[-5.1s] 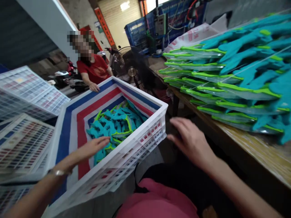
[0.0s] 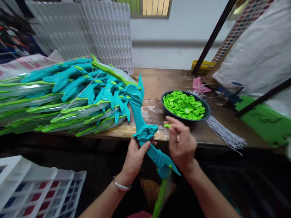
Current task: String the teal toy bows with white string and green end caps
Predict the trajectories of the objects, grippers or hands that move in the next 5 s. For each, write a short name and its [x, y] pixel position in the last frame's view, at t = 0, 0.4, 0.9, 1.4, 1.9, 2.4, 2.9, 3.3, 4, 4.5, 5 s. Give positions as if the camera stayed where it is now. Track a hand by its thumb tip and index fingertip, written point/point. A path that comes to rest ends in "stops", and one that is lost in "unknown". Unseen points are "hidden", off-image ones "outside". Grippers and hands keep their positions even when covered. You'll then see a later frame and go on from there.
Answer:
teal toy bow with green limbs: [145, 134] [154, 143] [162, 148] [163, 150] [164, 156] [166, 159] [155, 152] [159, 152] [151, 173] [159, 183] [162, 188]
small green plastic cap: [167, 126] [158, 143] [167, 151] [167, 154] [167, 161] [168, 163] [156, 156] [160, 157] hidden hidden hidden
small green plastic cap: hidden hidden hidden hidden hidden hidden hidden hidden [181, 129] [168, 180] [168, 183]
left hand: [153, 140]/[148, 133] [163, 154]/[157, 141] [167, 158]/[167, 147] [171, 159]/[171, 150] [166, 164]/[165, 155] [168, 164]/[168, 158] [155, 156]/[155, 147] [153, 150]/[158, 147] [152, 162]/[154, 163] [160, 162]/[162, 171] [163, 165]/[168, 175]
right hand: [170, 126]/[168, 123] [165, 152]/[157, 143] [176, 164]/[165, 157] [178, 167]/[167, 162] [167, 164]/[169, 147] [167, 164]/[169, 153] [195, 135]/[192, 133] [185, 111]/[186, 109] [182, 129]/[180, 124] [175, 196]/[166, 184] [176, 208]/[165, 189]

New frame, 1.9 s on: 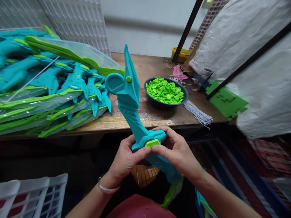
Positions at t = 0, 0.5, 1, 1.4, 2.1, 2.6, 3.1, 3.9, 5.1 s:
teal toy bow with green limbs: [149, 140] [151, 142] [141, 138] [145, 137] [138, 158] [146, 166] [148, 169] [149, 167] [156, 146]
small green plastic cap: [152, 144] [153, 146] [142, 142] [146, 142] hidden hidden hidden hidden [158, 149]
small green plastic cap: hidden hidden hidden hidden [164, 112] [154, 160] [154, 163] [154, 164] hidden
left hand: [151, 147]/[150, 139] [154, 147]/[154, 141] [141, 142]/[140, 133] [138, 136]/[143, 133] [137, 148]/[140, 148] [146, 146]/[148, 154] [149, 148]/[153, 156] [150, 145]/[150, 157] [156, 135]/[154, 139]
right hand: [152, 146]/[153, 130] [153, 147]/[154, 137] [176, 117]/[173, 116] [168, 97]/[168, 94] [165, 112]/[163, 107] [161, 172]/[152, 165] [162, 182]/[151, 169] [150, 183]/[151, 169] unknown

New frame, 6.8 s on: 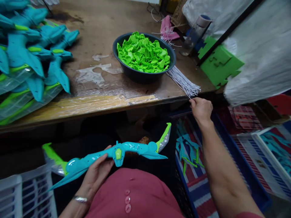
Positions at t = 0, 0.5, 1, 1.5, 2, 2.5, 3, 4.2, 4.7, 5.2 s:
teal toy bow with green limbs: [118, 152] [121, 158] [121, 158] [121, 158] [128, 155] [127, 153] [128, 153] [126, 155] [122, 159] [128, 159]
small green plastic cap: [118, 154] [121, 160] [121, 160] [121, 160] hidden hidden hidden hidden [121, 162] [133, 160]
white string: [187, 96] [156, 119] [150, 137] [166, 168] [169, 162] [156, 166] [156, 166] [154, 166] [152, 171] [157, 170]
left hand: [109, 153]/[110, 144] [113, 166]/[119, 173] [154, 168]/[149, 177] [142, 188]/[134, 199] [139, 160]/[145, 150] [130, 154]/[138, 147] [131, 152]/[138, 147] [132, 155]/[139, 148] unknown
right hand: [191, 101]/[190, 102] [151, 174]/[154, 182] [153, 151]/[147, 146] [189, 123]/[190, 121] [189, 133]/[188, 132] [179, 129]/[177, 130] [179, 129]/[176, 130] [173, 129]/[174, 127] [177, 136]/[174, 137] [177, 137]/[177, 141]

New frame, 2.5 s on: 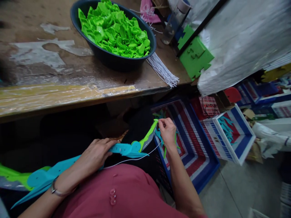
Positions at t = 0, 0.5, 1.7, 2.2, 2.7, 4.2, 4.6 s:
teal toy bow with green limbs: [105, 151] [107, 151] [105, 153] [101, 158] [107, 158] outside outside
small green plastic cap: hidden hidden hidden [102, 160] [115, 156] hidden hidden
white string: [139, 158] [139, 158] [137, 157] [136, 162] [140, 161] [23, 216] [24, 217]
right hand: [160, 120]/[158, 121] [160, 120]/[157, 121] [155, 121]/[156, 118] [158, 127]/[156, 128] [158, 128]/[158, 132] [39, 208]/outside [46, 201]/[24, 214]

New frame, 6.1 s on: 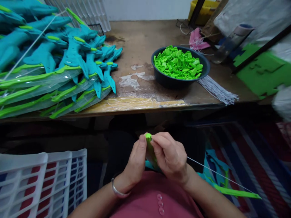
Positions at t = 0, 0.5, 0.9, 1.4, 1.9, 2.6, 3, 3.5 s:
teal toy bow with green limbs: [175, 170] [183, 174] [176, 173] [179, 168] [178, 166] [180, 166] stops
white string: [209, 170] [170, 137] [205, 160] [204, 158] [200, 155] stops
left hand: [141, 136]/[152, 147] [150, 133]/[152, 123] [154, 135]/[155, 140] [154, 136]/[157, 140] [153, 129]/[154, 138] [158, 132]/[157, 138] [157, 129]/[155, 138] [156, 129]/[155, 138]
right hand: [154, 143]/[149, 137] [174, 131]/[170, 138] [162, 139]/[160, 144] [153, 136]/[162, 136] [154, 136]/[157, 141] [160, 130]/[160, 135] [164, 132]/[162, 137] [158, 134]/[155, 135]

